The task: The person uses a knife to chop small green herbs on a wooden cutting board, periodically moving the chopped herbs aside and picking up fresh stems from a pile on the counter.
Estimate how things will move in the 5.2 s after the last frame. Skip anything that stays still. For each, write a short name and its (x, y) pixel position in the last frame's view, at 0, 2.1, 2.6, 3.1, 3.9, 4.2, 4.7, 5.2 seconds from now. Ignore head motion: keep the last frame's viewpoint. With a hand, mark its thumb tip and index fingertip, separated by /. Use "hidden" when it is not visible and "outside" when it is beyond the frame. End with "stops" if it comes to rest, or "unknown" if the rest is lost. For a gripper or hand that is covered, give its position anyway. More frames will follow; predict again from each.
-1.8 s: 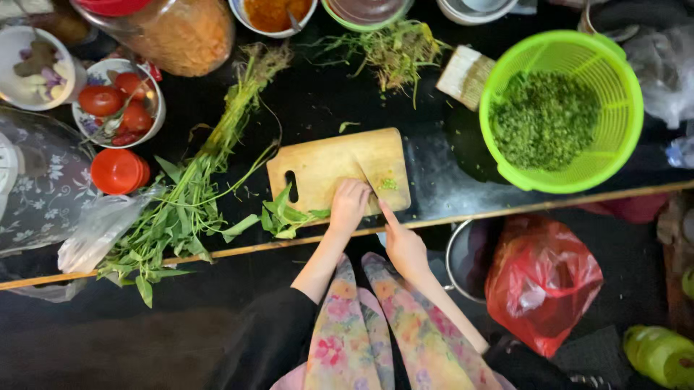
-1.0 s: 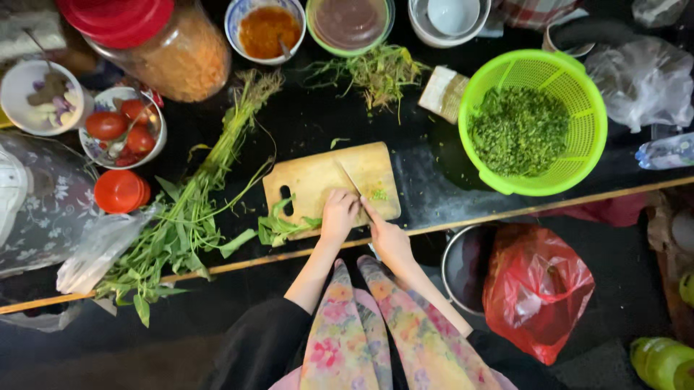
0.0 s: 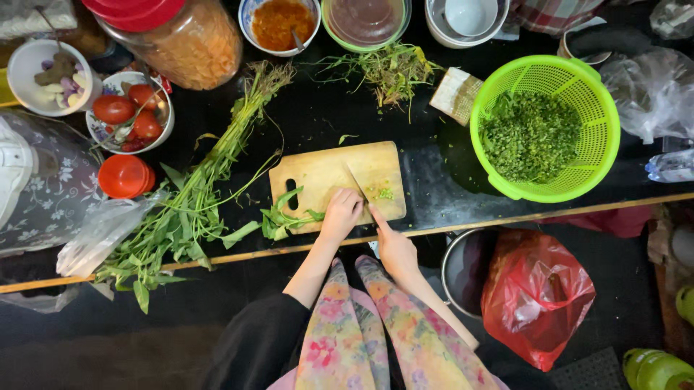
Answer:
kitchen knife: (361, 192) hidden (374, 211) (368, 206) (353, 221) (362, 225) (369, 218) (351, 214)
small bunch of leafy green stems: (297, 219) (256, 231) (276, 247) (279, 256) (284, 243) (283, 245) (284, 242) (286, 240)
left hand: (361, 202)/(358, 200) (311, 209)/(317, 202) (336, 213)/(337, 206) (337, 218)/(338, 209) (347, 221)/(345, 212) stops

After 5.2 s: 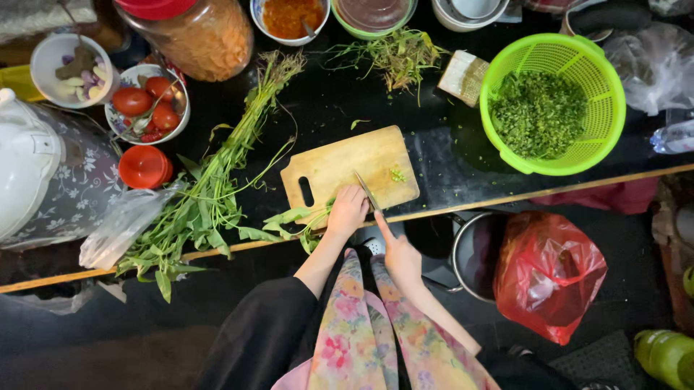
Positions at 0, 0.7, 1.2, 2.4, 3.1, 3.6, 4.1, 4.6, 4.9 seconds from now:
kitchen knife: (370, 196) (370, 182) (366, 188) (369, 193) (366, 194) (365, 186) (361, 183) (354, 190) (359, 194)
right hand: (391, 243)/(380, 212) (387, 223)/(381, 195) (389, 231)/(379, 201) (386, 235)/(383, 206) (383, 234)/(379, 205) (380, 227)/(377, 197) (376, 221)/(372, 192) (375, 226)/(368, 198) (376, 234)/(373, 204)

